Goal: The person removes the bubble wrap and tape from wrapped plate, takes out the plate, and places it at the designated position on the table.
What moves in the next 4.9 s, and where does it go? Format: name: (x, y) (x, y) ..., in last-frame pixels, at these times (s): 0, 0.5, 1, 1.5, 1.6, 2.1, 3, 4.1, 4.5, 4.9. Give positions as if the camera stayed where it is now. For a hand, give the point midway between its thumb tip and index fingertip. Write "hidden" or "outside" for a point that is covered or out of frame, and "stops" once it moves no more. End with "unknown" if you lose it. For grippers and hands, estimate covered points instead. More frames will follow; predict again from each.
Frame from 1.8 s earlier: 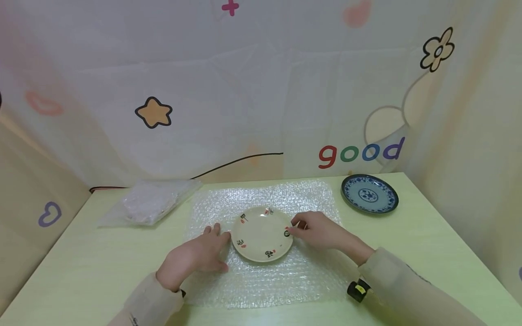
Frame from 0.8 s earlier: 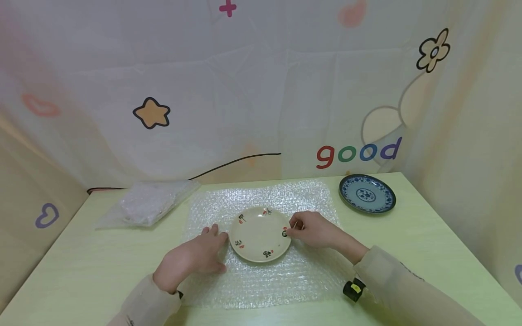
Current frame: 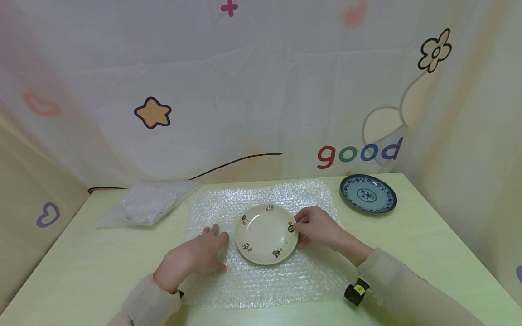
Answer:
cream plate with small printed motifs: (266, 235) (279, 226) (295, 216) (311, 206) (316, 205) (335, 198) (359, 191) (371, 191) stops
right hand: (294, 222) (305, 216) (320, 210) (336, 204) (339, 202) (356, 199) (379, 196) (386, 199) stops

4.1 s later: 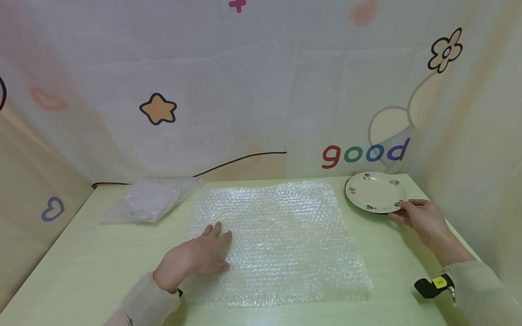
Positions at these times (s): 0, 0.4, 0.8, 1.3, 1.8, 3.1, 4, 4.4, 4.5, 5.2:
right hand: (390, 200) (394, 201) (391, 203) (393, 204) (372, 199) (322, 240) stops

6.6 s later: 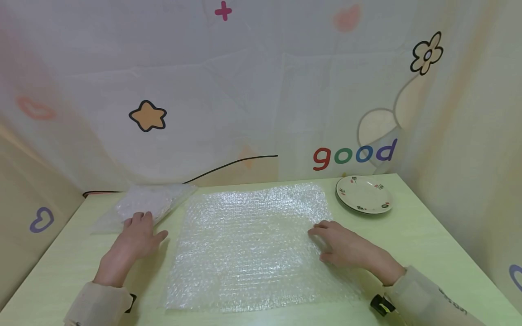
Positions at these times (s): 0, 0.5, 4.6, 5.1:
bubble-wrapped plate: (144, 206) (140, 218) hidden (148, 243)

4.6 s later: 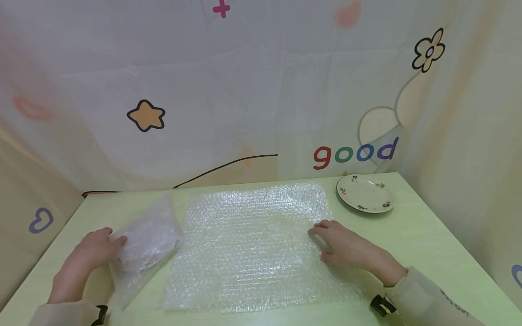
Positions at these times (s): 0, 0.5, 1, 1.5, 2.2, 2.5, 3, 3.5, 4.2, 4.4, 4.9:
bubble-wrapped plate: hidden (147, 244) (146, 243) (144, 239) (137, 230) (140, 224) (163, 223) (182, 224) (206, 233) (212, 234) (230, 237)

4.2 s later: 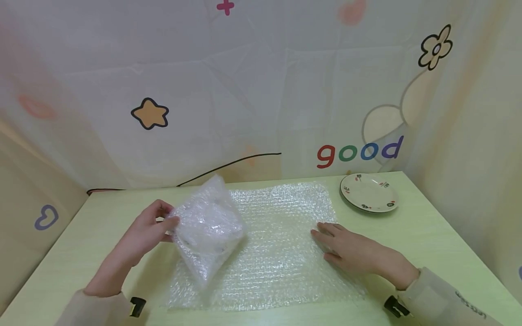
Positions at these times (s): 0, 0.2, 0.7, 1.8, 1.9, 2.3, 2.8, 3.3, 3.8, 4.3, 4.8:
bubble-wrapped plate: (209, 231) (215, 232) (233, 236) (260, 239) (260, 239) (263, 240) stops
left hand: (187, 211) (193, 213) (211, 217) (234, 222) (235, 223) (236, 229) (235, 230) (246, 229) (255, 233) (259, 237) (259, 238)

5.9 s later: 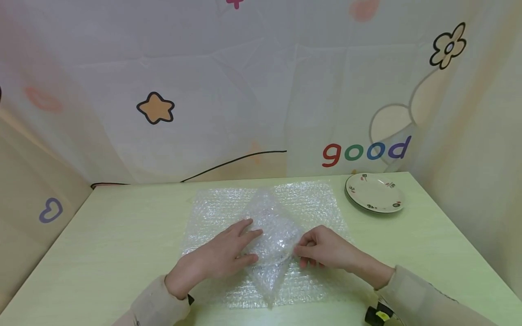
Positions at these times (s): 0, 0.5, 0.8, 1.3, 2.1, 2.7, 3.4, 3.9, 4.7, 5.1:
right hand: (296, 248) (297, 243) (295, 237) (296, 233) (298, 230) (290, 234) (289, 230) (287, 236) stops

